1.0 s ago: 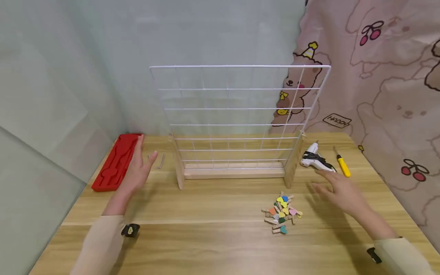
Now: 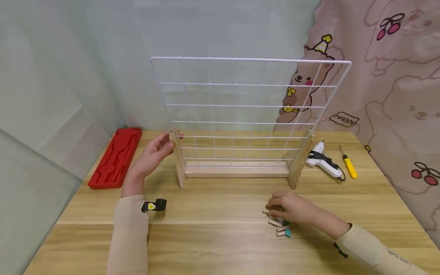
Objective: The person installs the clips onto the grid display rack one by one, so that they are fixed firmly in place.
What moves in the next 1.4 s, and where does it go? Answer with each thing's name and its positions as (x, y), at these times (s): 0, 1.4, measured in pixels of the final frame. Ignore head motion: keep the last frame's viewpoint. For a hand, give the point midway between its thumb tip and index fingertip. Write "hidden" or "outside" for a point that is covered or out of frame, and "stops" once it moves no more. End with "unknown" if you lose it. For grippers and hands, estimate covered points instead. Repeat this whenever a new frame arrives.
orange heart clip: (267, 212) (217, 86)
right hand: (261, 213) (213, 86)

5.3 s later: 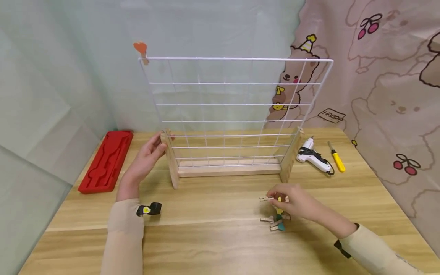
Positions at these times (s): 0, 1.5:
white heart clip: (267, 199) (161, 47)
right hand: (261, 200) (150, 39)

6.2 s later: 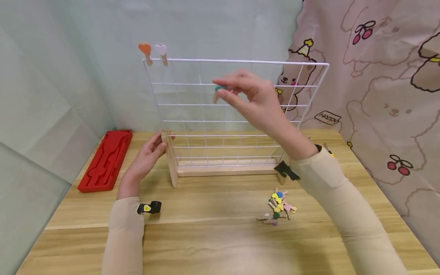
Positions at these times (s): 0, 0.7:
teal heart clip: (219, 92) (178, 48)
right hand: (210, 89) (168, 41)

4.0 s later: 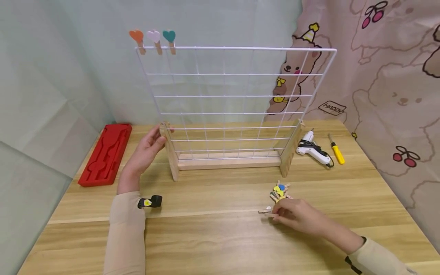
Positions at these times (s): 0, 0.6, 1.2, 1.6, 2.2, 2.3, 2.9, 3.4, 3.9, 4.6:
purple heart clip: (273, 218) (269, 210) (264, 206) (248, 149) (205, 52) (198, 42) (187, 39) stops
right hand: (267, 218) (263, 214) (257, 208) (240, 148) (195, 47) (188, 35) (176, 33) (175, 32) (197, 42) (256, 182)

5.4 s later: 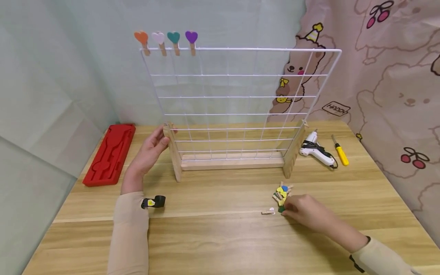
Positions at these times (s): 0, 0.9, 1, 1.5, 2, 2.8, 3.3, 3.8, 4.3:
dark green heart clip: (282, 209) (280, 185) (275, 175) (243, 101) (210, 33) (206, 42) stops
right hand: (276, 213) (270, 188) (265, 177) (233, 103) (201, 30) (195, 38) (193, 36) (203, 40) (238, 142)

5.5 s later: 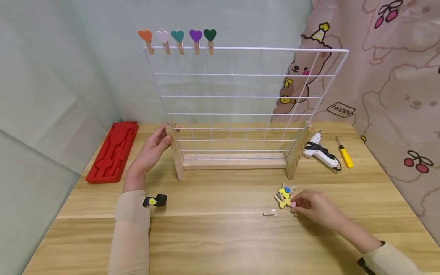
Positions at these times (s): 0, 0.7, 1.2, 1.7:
pink heart clip: (294, 205) (296, 201) (283, 178) (262, 114)
right hand: (284, 207) (290, 207) (271, 176) (255, 111)

